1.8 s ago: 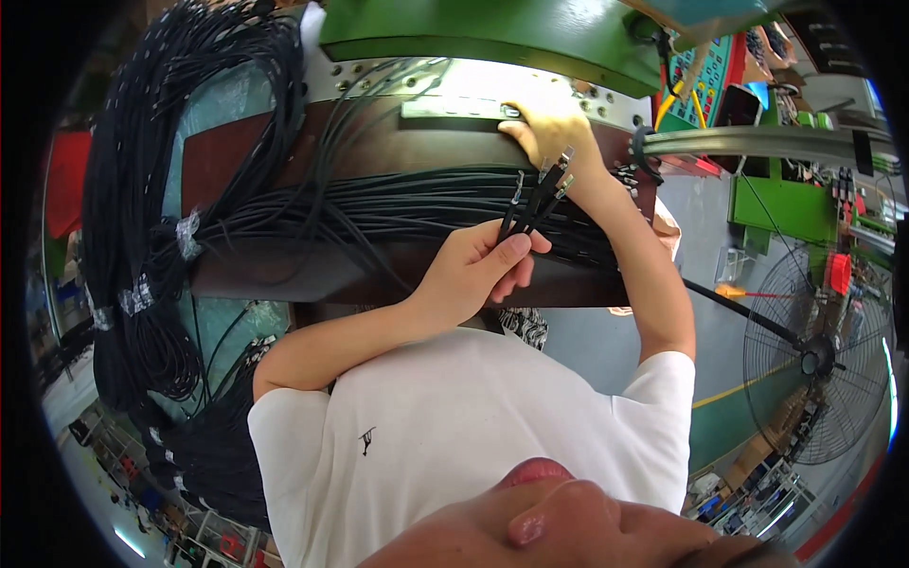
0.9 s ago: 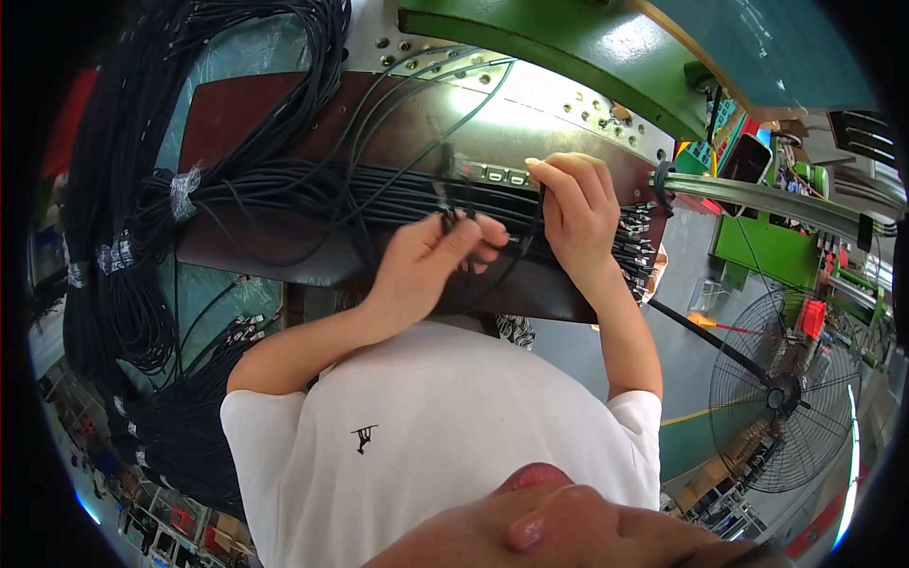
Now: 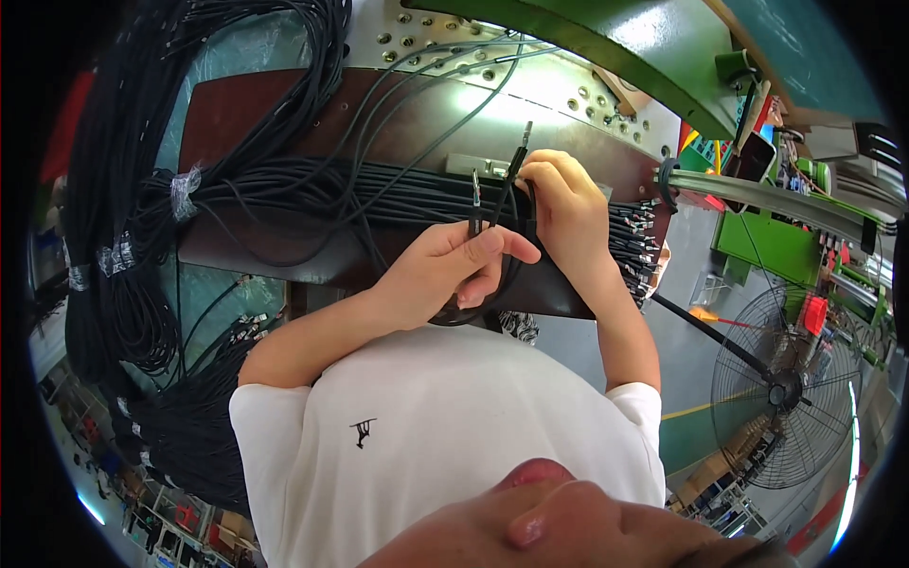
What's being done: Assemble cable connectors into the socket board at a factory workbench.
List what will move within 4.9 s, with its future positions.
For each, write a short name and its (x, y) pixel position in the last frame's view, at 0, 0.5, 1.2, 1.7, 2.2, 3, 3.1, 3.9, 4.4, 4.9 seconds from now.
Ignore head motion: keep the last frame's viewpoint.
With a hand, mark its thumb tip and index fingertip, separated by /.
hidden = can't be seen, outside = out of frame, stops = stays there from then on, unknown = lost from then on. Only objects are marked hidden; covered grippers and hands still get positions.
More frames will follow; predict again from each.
bunch of black connector cables: (490, 227) (544, 236) (536, 234) (545, 240) (550, 238) (558, 223) (565, 223) (642, 253) (615, 236) (592, 210)
left hand: (499, 231)/(529, 262) (520, 224)/(535, 225) (487, 187)/(518, 215) (501, 200)/(504, 239) (450, 235)/(435, 232) (404, 221)/(390, 231) (401, 226)/(387, 234) (578, 266)/(578, 258) (563, 276)/(556, 274) (531, 253)/(539, 242)
right hand: (535, 182)/(533, 175) (527, 213)/(510, 210) (557, 188)/(562, 178) (561, 189)/(561, 179) (632, 199)/(635, 187) (647, 232)/(657, 224) (647, 231)/(657, 223) (617, 257)/(624, 245) (606, 244)/(614, 220) (606, 203)/(610, 190)

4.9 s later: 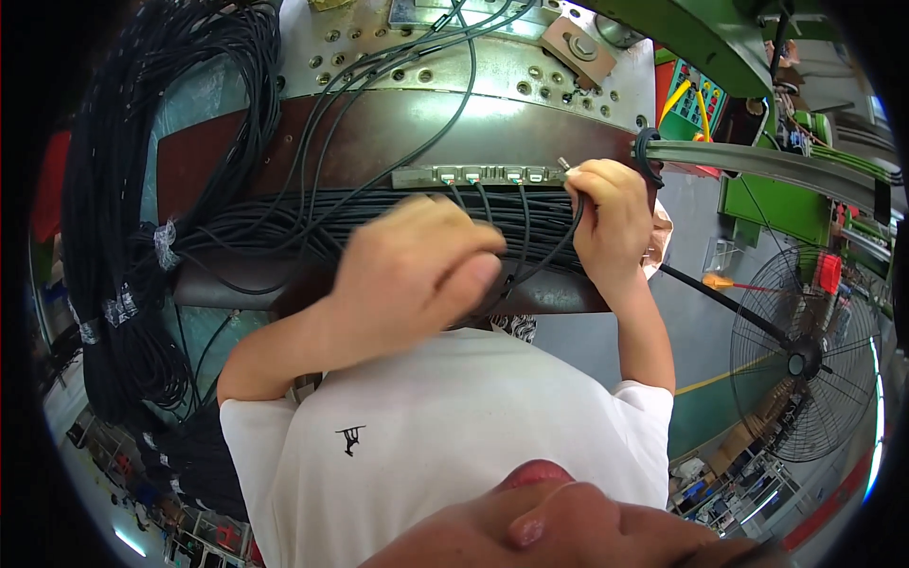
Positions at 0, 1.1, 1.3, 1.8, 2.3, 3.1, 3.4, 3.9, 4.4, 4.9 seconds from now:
bunch of black connector cables: (497, 234) (476, 230) (476, 227) (466, 226) (501, 249) (501, 249) (461, 245) (433, 70) (487, 65) (483, 75)
bunch of black connector cables: (454, 37) (490, 54) (496, 62) (503, 72) (522, 70) (91, 181) (135, 133) stops
black plastic comb-shaped runner: hidden hidden hidden hidden hidden (451, 106) (472, 115) stops
left hand: (483, 265)/(494, 250) (505, 19)/(518, 44) (504, 26)/(527, 52) (507, 32)/(528, 55) (529, 36)/(541, 56) (76, 188)/(69, 207) (443, 218)/(447, 238) outside (420, 13)/(428, 8) (411, 15)/(413, 1)
right hand: (573, 192)/(572, 179) (553, 200)/(547, 188) (552, 202)/(546, 190) (552, 201)/(544, 188) outside (491, 110)/(509, 79) (489, 184)/(488, 164) outside (533, 28)/(537, 17) (542, 26)/(543, 15)

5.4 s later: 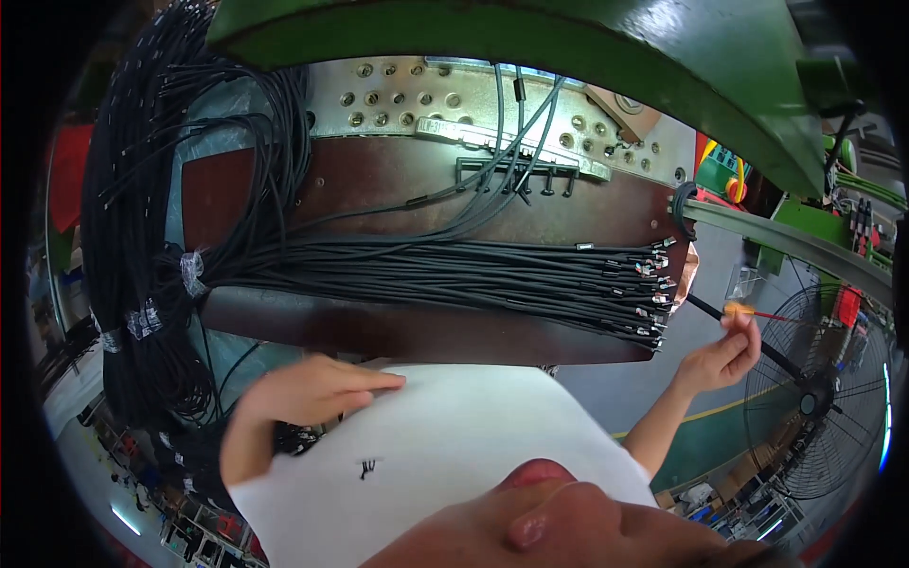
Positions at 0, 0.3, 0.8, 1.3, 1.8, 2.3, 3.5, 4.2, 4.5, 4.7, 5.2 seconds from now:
metal socket bar: (516, 145) (516, 145) (516, 145) (516, 145) (516, 145) (523, 172) (554, 185) stops
bunch of black connector cables: hidden hidden hidden hidden hidden (555, 300) (598, 323) (494, 294) (506, 287) (498, 270) (483, 256)
black plastic comb-shaped runner: (517, 173) (517, 173) (517, 173) (517, 173) (717, 281) hidden hidden hidden hidden hidden hidden
left hand: (371, 407)/(392, 385) (355, 315)/(350, 299) (360, 307)/(356, 292) (444, 405)/(459, 364) (335, 275)/(347, 234) (323, 260)/(320, 254) (584, 343)/(589, 350) (496, 315)/(506, 322) (509, 307)/(520, 316) (506, 280)/(518, 287) (493, 268)/(516, 276)
right hand: (738, 338)/(746, 321) (589, 329)/(604, 310) (597, 320)/(607, 304) (575, 348)/(575, 329) (740, 292)/(747, 273) (555, 176)/(562, 148) (698, 291)/(675, 263) (555, 260)/(528, 263) (558, 228)/(532, 227) (539, 246)/(513, 237) (553, 188)/(568, 167)

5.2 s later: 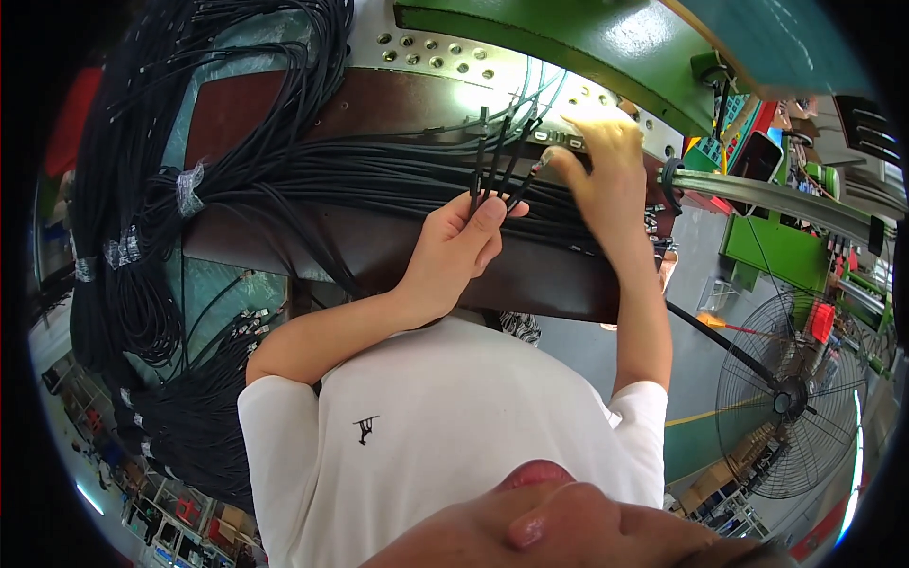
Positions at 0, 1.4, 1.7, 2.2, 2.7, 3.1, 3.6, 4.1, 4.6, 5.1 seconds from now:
metal socket bar: (557, 138) (551, 180) (550, 178) (556, 175) (561, 178) stops
bunch of black connector cables: (490, 192) (498, 236) (501, 235) (509, 228) (527, 234) (486, 239) (466, 239) (523, 252) (528, 236) (535, 236)
left hand: (500, 200)/(519, 217) (497, 236)/(515, 274) (501, 237)/(519, 274) (518, 234)/(536, 258) (529, 234)/(538, 284) (427, 200)/(406, 212) (402, 184)/(381, 208) (522, 265)/(515, 260) (544, 234)/(526, 281) (518, 197)/(549, 211)
right hand: (559, 144)/(575, 126) (548, 190)/(554, 180) (548, 190)/(556, 181) (567, 188)/(572, 184) (578, 198)/(576, 180) (573, 220)/(574, 173) (574, 223)/(588, 223) (577, 279)/(593, 272) (641, 228)/(663, 218) (592, 200)/(598, 195)

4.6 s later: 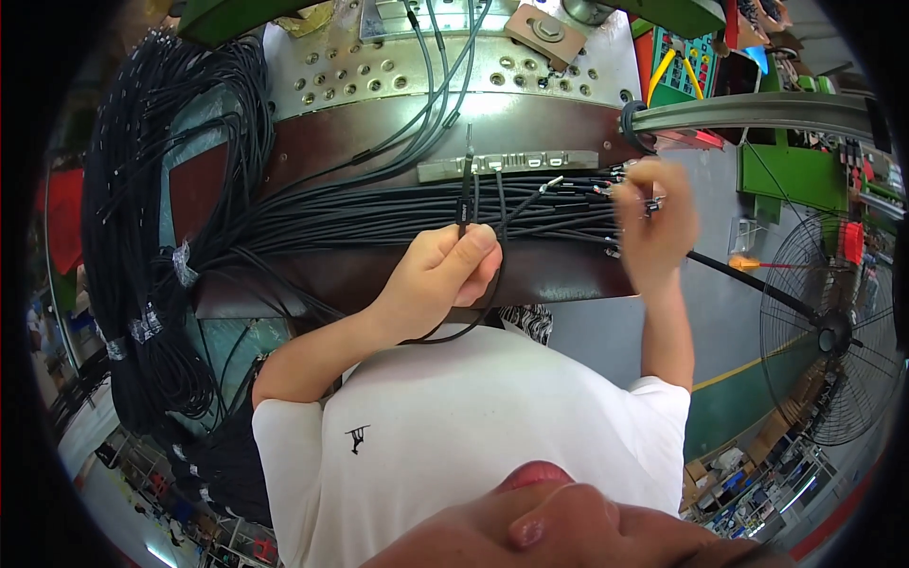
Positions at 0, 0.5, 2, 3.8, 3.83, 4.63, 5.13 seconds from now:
metal socket bar: hidden hidden hidden (447, 79) (433, 86) (423, 103) (423, 103)
bunch of black connector cables: (446, 74) (446, 74) (446, 74) (188, 157) (159, 171) (144, 158) (144, 158)
bunch of black connector cables: (480, 230) (487, 228) (510, 221) (507, 234) (507, 234) (429, 73) (419, 55)
black plastic comb-shaped runner: hidden hidden hidden (447, 85) (434, 98) (424, 117) (424, 117)
left hand: (484, 227)/(482, 278) (428, 203)/(482, 203) (513, 268)/(520, 254) (152, 141)/(156, 173) (132, 149)/(145, 160) (444, 17)/(477, 48) outside/(456, 18)
right hand: (600, 189)/(622, 171) (546, 172)/(549, 165) (573, 169)/(572, 156) (511, 84)/(519, 72) (501, 90)/(509, 75) (498, 1)/outside (509, 7)/outside

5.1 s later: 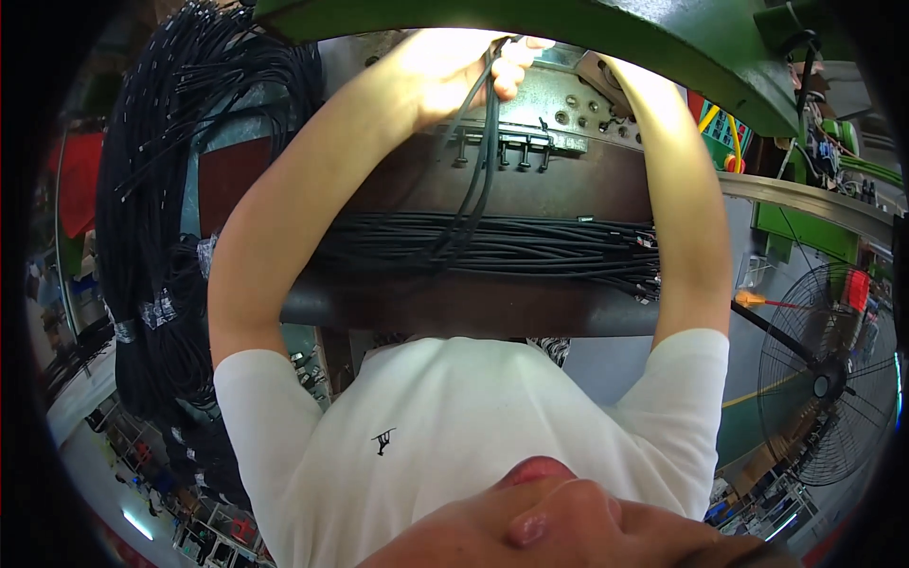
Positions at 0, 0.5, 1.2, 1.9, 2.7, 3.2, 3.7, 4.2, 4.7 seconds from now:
metal socket bar: (508, 135) (508, 135) (508, 135) (508, 135) (508, 135) (508, 135) (508, 135) (508, 135) (520, 150)
bunch of black connector cables: (491, 82) (517, 99) (520, 110) stops
black plastic comb-shaped runner: (503, 148) (503, 148) (503, 148) (503, 148) (503, 148) (503, 148) (503, 148) (503, 148) (523, 149)
left hand: (524, 25)/(537, 52) (468, 38)/(465, 33) (471, 40)/(464, 21) (467, 40)/(458, 30) (381, 360)/(389, 341) (378, 293)/(368, 266) (385, 302)/(378, 276) (559, 300)/(561, 237) (444, 158)/(446, 123)
right hand: (572, 38)/(569, 30) (566, 53)/(564, 43) (561, 60)/(567, 57) (599, 73)/(600, 70) (691, 309)/(707, 298) (604, 309)/(610, 295) (621, 298)/(628, 288) (540, 169)/(566, 108) (560, 164)/(581, 150)

